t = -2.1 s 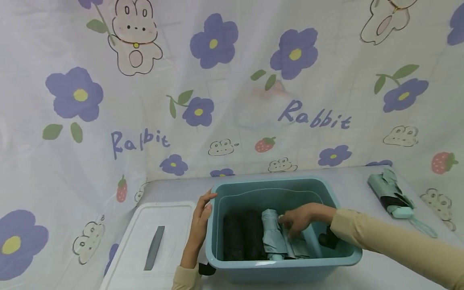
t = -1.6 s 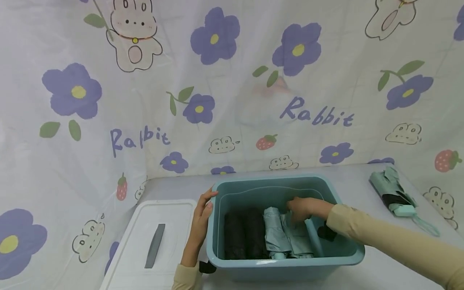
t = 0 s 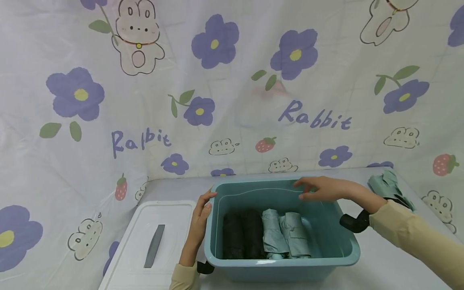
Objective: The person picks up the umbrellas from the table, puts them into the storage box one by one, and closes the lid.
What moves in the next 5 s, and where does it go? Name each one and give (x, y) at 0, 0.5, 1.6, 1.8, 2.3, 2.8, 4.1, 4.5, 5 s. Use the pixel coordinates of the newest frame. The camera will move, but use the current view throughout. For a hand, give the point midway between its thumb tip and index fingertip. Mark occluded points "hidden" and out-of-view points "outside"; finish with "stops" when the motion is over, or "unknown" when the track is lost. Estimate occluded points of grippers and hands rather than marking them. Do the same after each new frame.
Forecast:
right hand: (293, 188) (303, 174) (327, 171) (329, 174) (335, 181) (346, 182) (374, 187) (372, 187) (369, 184)

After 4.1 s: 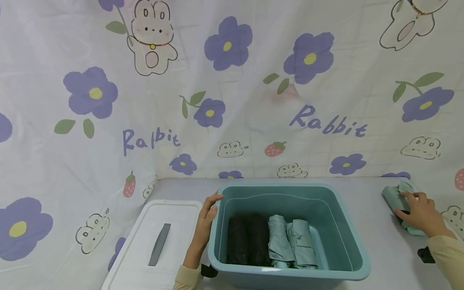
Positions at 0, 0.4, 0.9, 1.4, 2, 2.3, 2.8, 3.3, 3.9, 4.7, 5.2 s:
light blue and black folded umbrella with strap: (405, 208) (403, 207) (401, 207) (403, 211) (402, 207) (401, 202) (399, 201) (394, 198) (390, 195) (383, 200) (371, 205)
right hand: (388, 197) (386, 198) (384, 194) (385, 198) (382, 195) (380, 192) (377, 190) (371, 187) (363, 176) (362, 176) (350, 179)

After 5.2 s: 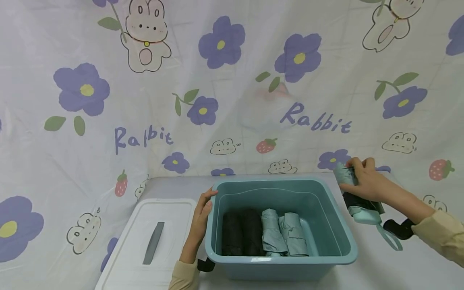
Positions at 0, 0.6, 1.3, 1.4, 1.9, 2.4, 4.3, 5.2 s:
light blue and black folded umbrella with strap: (357, 193) (341, 200) (321, 210) (320, 210) (313, 219) (309, 225) (308, 232) (308, 230)
right hand: (338, 172) (320, 177) (301, 188) (300, 190) (295, 199) (292, 204) (293, 211) (291, 195)

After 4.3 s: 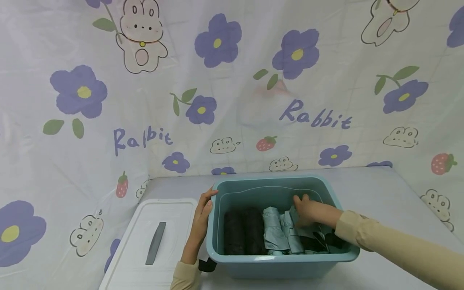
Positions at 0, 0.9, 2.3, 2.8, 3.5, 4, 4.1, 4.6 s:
white box lid with gray handle: (155, 243) (155, 243) (155, 243) (156, 243) (156, 244) (153, 242) (152, 241) (152, 232)
left hand: (219, 193) (214, 195) (169, 221) (170, 223) (171, 221) (167, 221) (166, 221) (167, 211)
right hand: (293, 209) (292, 193) (303, 177) stops

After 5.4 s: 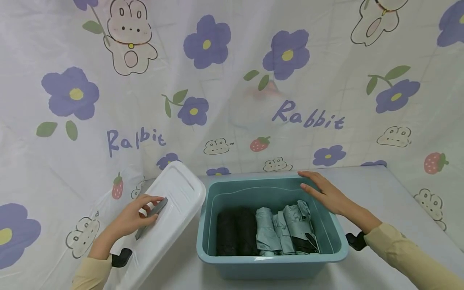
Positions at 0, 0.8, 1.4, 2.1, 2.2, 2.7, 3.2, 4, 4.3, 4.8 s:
white box lid with gray handle: (152, 220) (166, 218) (178, 215) (190, 213) (192, 213) (201, 213) (212, 212) (234, 211) (248, 210) (262, 209)
left hand: (171, 203) (187, 204) (200, 205) (212, 204) (213, 205) (222, 206) (232, 205) (251, 203) (263, 202) (275, 201)

